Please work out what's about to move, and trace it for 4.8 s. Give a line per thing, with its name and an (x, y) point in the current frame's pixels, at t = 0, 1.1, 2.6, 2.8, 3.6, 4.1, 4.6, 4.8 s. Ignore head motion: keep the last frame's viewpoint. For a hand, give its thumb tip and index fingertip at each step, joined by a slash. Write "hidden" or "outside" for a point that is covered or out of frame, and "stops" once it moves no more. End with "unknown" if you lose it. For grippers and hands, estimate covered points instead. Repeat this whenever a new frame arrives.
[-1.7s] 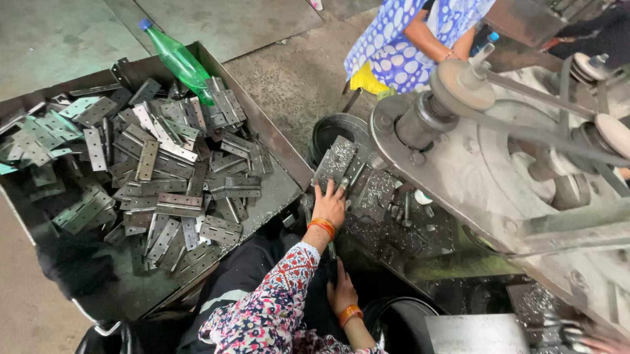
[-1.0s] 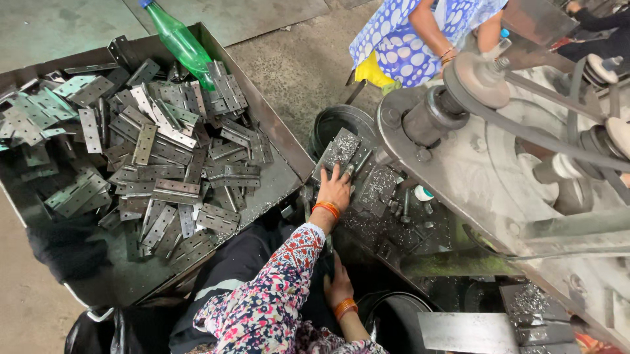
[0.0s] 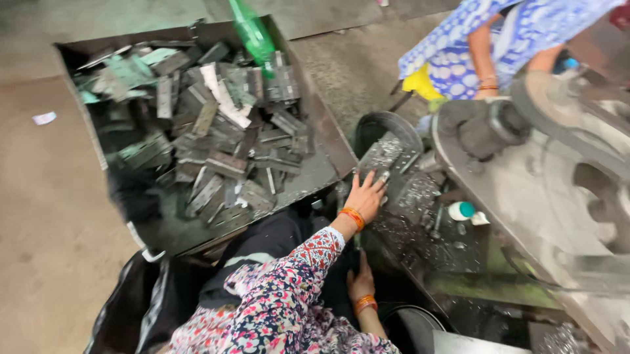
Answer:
steel hinge: hidden (264, 166) (396, 170) (397, 167) stops
bent metal machine lever with dark grip: (356, 244) (356, 233) (370, 238) (369, 239) (367, 241) (366, 238) (361, 243) (365, 237)
left hand: (375, 200)/(381, 188) (267, 181)/(278, 164) (378, 207)/(379, 201) (381, 199)/(378, 197) (382, 201)/(379, 198) stops
right hand: (349, 269)/(364, 247) (356, 261)/(370, 238) (365, 258)/(376, 235) (364, 260)/(374, 238) (361, 265)/(372, 242) (361, 261)/(372, 239) (352, 267)/(365, 244) (360, 260)/(370, 238)

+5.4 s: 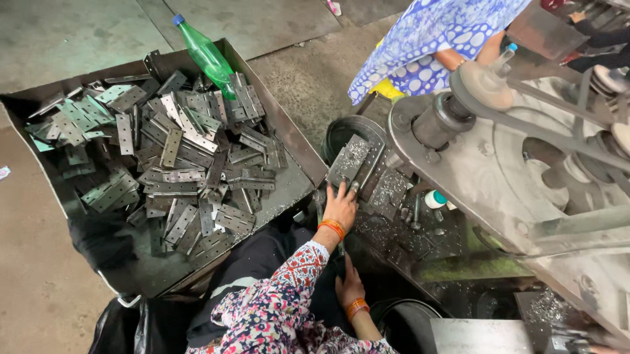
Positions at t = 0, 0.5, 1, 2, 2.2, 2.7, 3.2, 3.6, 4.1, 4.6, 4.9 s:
steel hinge: (369, 165) (370, 158) (370, 159) (372, 167) (375, 164) (354, 190) (357, 199) (382, 204) (360, 190) (358, 182) (360, 179)
bent metal machine lever with dark grip: (342, 251) (342, 249) (348, 240) (340, 255) (342, 252) (347, 238) (348, 237) (348, 237) (348, 237) (338, 249) (341, 244)
left hand: (356, 205)/(354, 196) (354, 198)/(354, 191) (356, 195)/(356, 189) (363, 186)/(362, 180) (365, 185)/(364, 178) (348, 215)/(346, 212) (353, 213)/(356, 202) (364, 196)/(362, 190) (352, 206)/(353, 197) (352, 199)/(350, 195) (353, 196)/(352, 191)
right hand: (337, 278)/(348, 252) (338, 277)/(348, 253) (351, 260)/(358, 241) (336, 285)/(347, 258) (337, 282)/(348, 254) (348, 261)/(355, 239) (356, 245)/(369, 229) (395, 210)/(401, 202) (362, 213)/(365, 199) (332, 277)/(349, 253) (336, 274)/(351, 250)

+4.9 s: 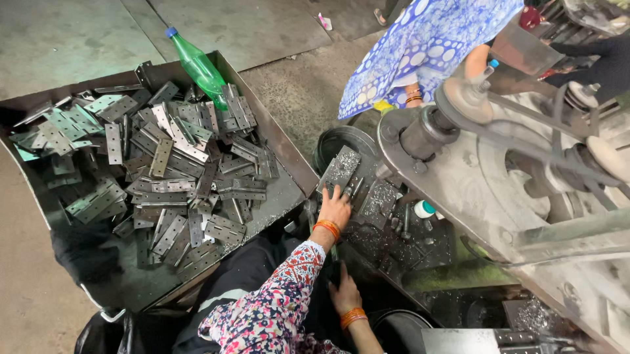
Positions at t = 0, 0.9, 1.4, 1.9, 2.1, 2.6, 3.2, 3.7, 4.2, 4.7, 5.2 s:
steel hinge: (353, 191) (358, 185) (360, 180) (363, 179) (359, 176) hidden hidden hidden hidden hidden hidden
steel hinge: (225, 230) (225, 230) (225, 230) (225, 230) (225, 230) (225, 230) (208, 216) (324, 198) (360, 195) (361, 180) (359, 175)
bent metal machine lever with dark grip: (335, 256) (340, 255) (333, 260) (335, 267) (333, 260) (346, 249) (344, 248) (338, 247) (339, 249) (339, 252) (335, 257)
left hand: (346, 208)/(345, 203) (347, 207)/(345, 202) (349, 203)/(349, 198) (357, 200)/(354, 195) (351, 204)/(352, 199) (231, 244)/(229, 237) (233, 222)/(222, 209) (317, 212)/(328, 201) (342, 224)/(350, 212) (346, 212)/(345, 209) (345, 208)/(344, 204)
right hand: (330, 285)/(345, 261) (341, 277)/(348, 255) (329, 289)/(341, 265) (330, 296)/(342, 269) (331, 288)/(341, 262) (348, 272)/(356, 252) (347, 271)/(355, 251) (340, 273)/(348, 252) (341, 274)/(348, 251) (338, 274)/(347, 250) (333, 282)/(342, 256)

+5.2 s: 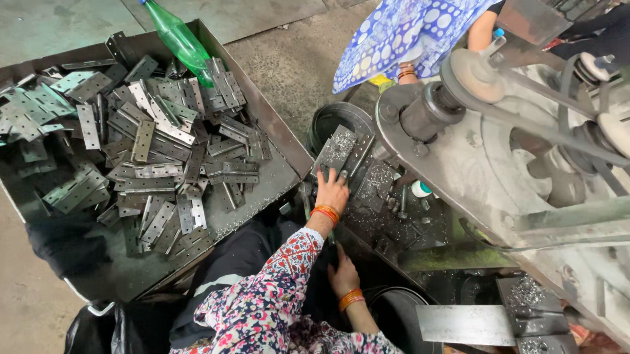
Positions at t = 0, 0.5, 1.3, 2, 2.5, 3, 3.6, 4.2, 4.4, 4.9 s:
steel hinge: (357, 157) (355, 157) (355, 153) (354, 164) (356, 161) (360, 156) (348, 182) (347, 188) (347, 187) (375, 208)
left hand: (342, 192)/(341, 188) (343, 191)/(341, 188) (344, 184)/(343, 179) (344, 186)/(344, 180) (345, 183)/(348, 176) (352, 183)/(352, 177) (338, 206)/(337, 199) (335, 207)/(338, 197) (338, 206)/(339, 199) (357, 205)/(355, 200)
right hand: (329, 265)/(339, 240) (335, 259)/(342, 235) (328, 268)/(338, 245) (335, 265)/(343, 242) (331, 267)/(342, 243) (327, 278)/(336, 250) (338, 255)/(344, 234) (338, 257)/(345, 235) (338, 257)/(346, 235) (376, 219)/(380, 211)

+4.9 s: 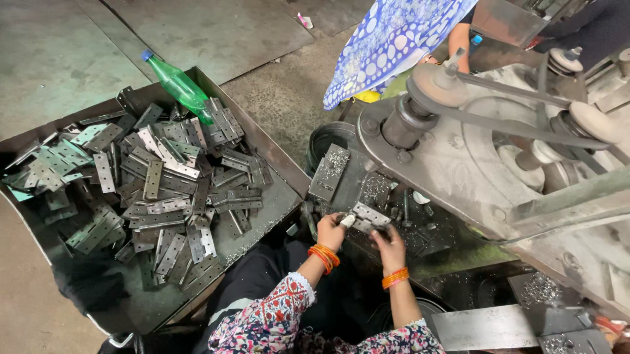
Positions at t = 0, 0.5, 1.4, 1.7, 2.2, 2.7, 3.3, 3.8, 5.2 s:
steel hinge: (367, 219) (343, 204) (342, 188) (343, 185) (347, 178) (346, 176) (348, 174) (347, 171) hidden
bent metal machine lever with dark grip: (340, 250) (340, 250) (331, 259) (337, 250) (334, 258) (329, 262) (335, 252) (337, 251) (344, 241)
left hand: (353, 219)/(351, 215) (331, 217)/(333, 203) (340, 211)/(338, 205) (337, 209)/(337, 203) (338, 205)/(339, 198) (338, 203)/(338, 198) (343, 199)/(342, 192) (343, 198)/(342, 193) (211, 256)/(207, 244)
right hand: (374, 231)/(378, 223) (348, 221)/(342, 205) (328, 286)/(339, 260) (339, 276)/(353, 250) (331, 285)/(344, 261) (329, 292)/(339, 266) (339, 279)/(347, 257) (339, 275)/(346, 253) (349, 265)/(355, 243)

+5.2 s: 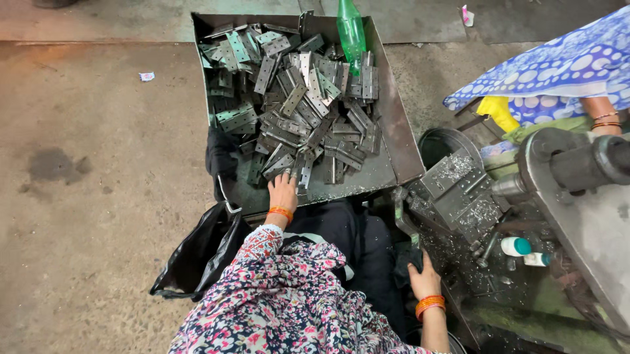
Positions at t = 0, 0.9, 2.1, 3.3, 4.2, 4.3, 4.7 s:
steel hinge: (302, 171) (305, 159) (483, 188) (471, 173) stops
bent metal machine lever with dark grip: (414, 240) (405, 234) (408, 244) (403, 243) (393, 248) (389, 248) (399, 243)
left hand: (294, 188)/(295, 177) (298, 177)/(298, 161) (427, 220)/(435, 207) (428, 207)/(426, 203) (433, 201)/(435, 195) stops
right hand: (410, 264)/(425, 247) (398, 260)/(415, 244) (395, 264)/(413, 246) (396, 260)/(410, 246) (379, 275)/(399, 256) (376, 274)/(395, 256) (391, 266)/(407, 249)

